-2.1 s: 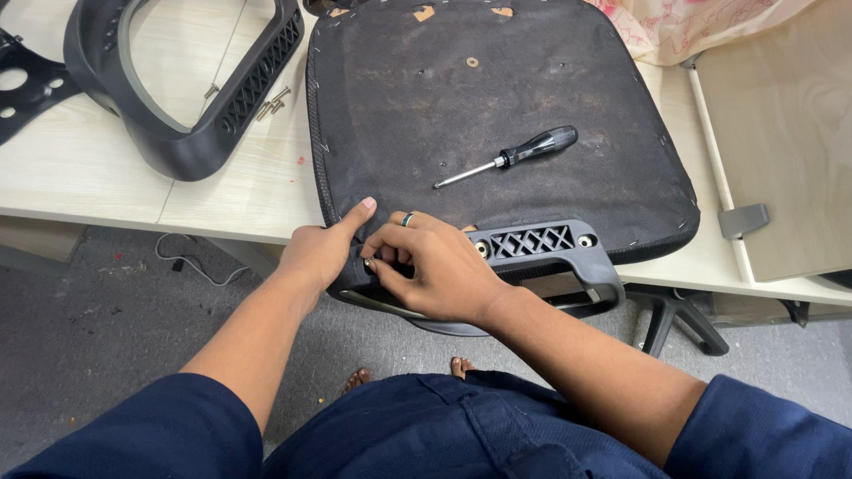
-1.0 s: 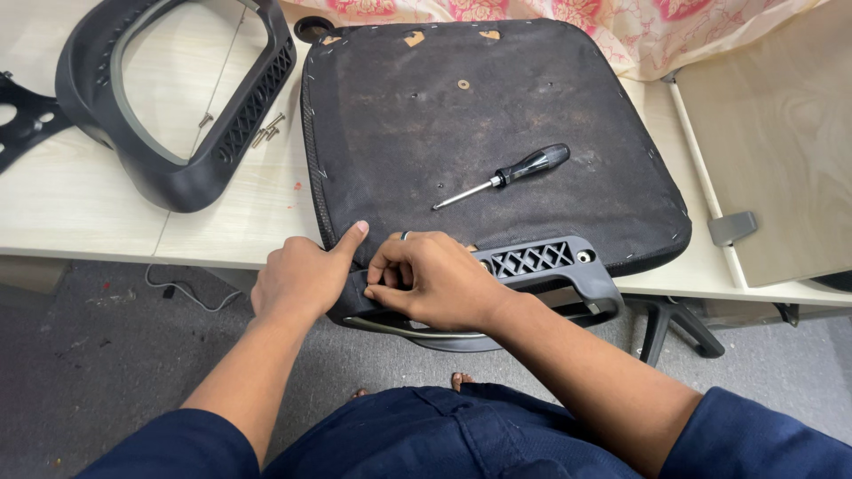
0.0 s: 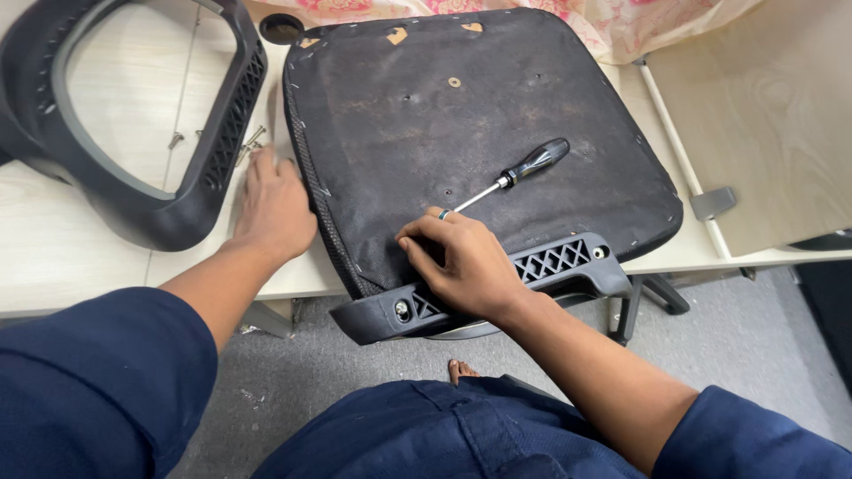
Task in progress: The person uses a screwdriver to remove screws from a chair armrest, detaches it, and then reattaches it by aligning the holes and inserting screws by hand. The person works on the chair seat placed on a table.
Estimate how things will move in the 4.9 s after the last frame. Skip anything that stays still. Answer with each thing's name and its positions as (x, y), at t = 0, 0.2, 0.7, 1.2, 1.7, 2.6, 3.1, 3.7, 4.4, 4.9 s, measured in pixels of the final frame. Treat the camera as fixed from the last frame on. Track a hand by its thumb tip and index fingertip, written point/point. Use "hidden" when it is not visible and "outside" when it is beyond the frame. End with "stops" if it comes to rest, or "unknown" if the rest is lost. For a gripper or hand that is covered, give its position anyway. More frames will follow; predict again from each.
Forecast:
silver screw: (244, 156) (244, 156) (244, 158) (250, 169) (281, 231) hidden hidden (576, 253) (585, 265) (599, 272)
left hand: (309, 215)/(277, 162) (311, 207)/(257, 141) (302, 202)/(243, 159) (300, 206)/(248, 168) (298, 244)/(288, 228) (402, 222)/(398, 213) (495, 242)/(470, 214) (536, 303)/(522, 243) (546, 289)/(510, 251) (549, 293)/(506, 260)
right hand: (406, 246)/(405, 242) (403, 248)/(406, 245) (401, 244)/(404, 241) (401, 244)/(401, 244) (408, 249)/(408, 248) (467, 229)/(451, 217) (498, 235)/(484, 232) (564, 246)/(553, 232) (569, 260)/(559, 245) (582, 263)/(575, 254)

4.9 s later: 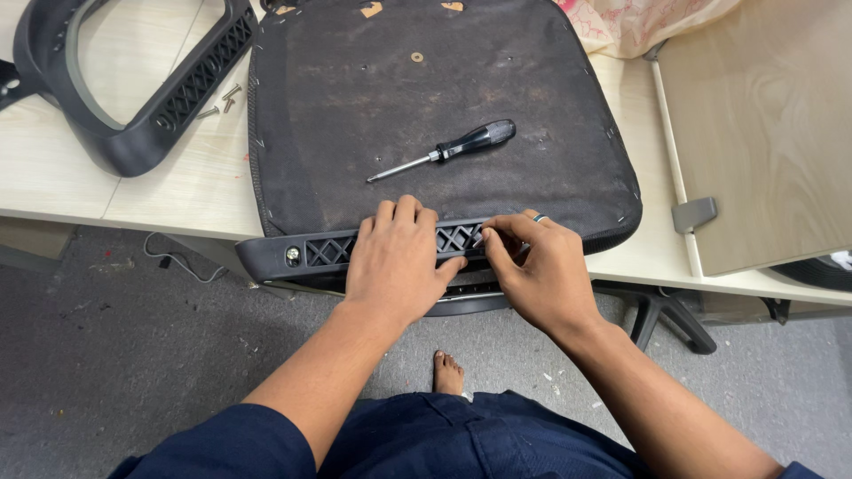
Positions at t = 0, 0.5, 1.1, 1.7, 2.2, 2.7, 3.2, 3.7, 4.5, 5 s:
black plastic chair armrest: (426, 253) (423, 247) (411, 251) (424, 246) (395, 251) (404, 248) (408, 243) (408, 240) (398, 239) (397, 241)
silver screw: (480, 238) (494, 246) (458, 242) (515, 232) (546, 227) (543, 226) (549, 227) (549, 225) (515, 218) (513, 223)
left hand: (460, 266)/(425, 227) (453, 271)/(429, 214) (412, 278)/(394, 220) (450, 274)/(440, 207) (487, 262)/(475, 206) (488, 256)/(470, 201) (491, 250)/(474, 198) (492, 251)/(474, 198) (487, 253)/(470, 204) (486, 258)/(468, 212)
right hand: (488, 235)/(489, 228) (505, 238)/(506, 227) (468, 243)/(466, 225) (525, 229)/(527, 220) (560, 222)/(557, 217) (555, 221)/(553, 215) (564, 223)/(558, 217) (563, 217)/(560, 213) (520, 221)/(516, 208) (524, 220)/(521, 213)

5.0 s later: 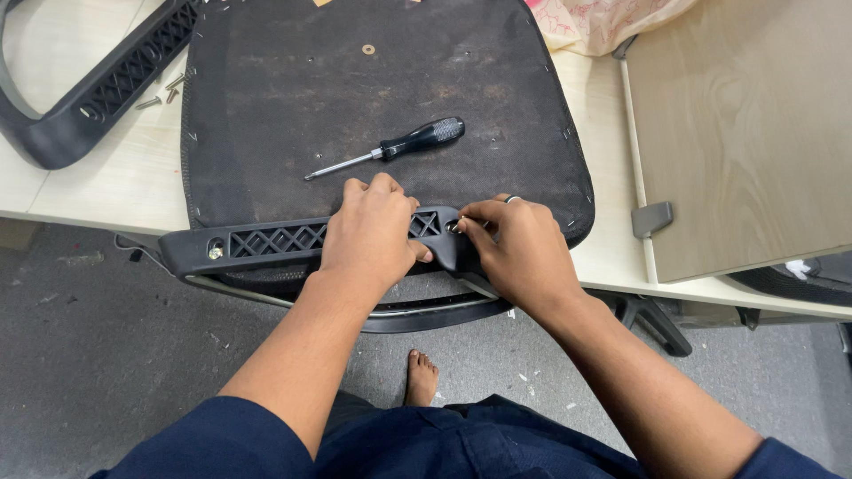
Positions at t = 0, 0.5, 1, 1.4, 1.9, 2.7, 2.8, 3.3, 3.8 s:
right hand: (464, 224)/(464, 216) (451, 232)/(448, 221) (450, 232)/(468, 232) (456, 237)/(449, 227) (457, 234)/(449, 228) (448, 235)/(463, 231) (445, 237)/(463, 224) (450, 237)/(462, 226) (460, 237)/(465, 231)

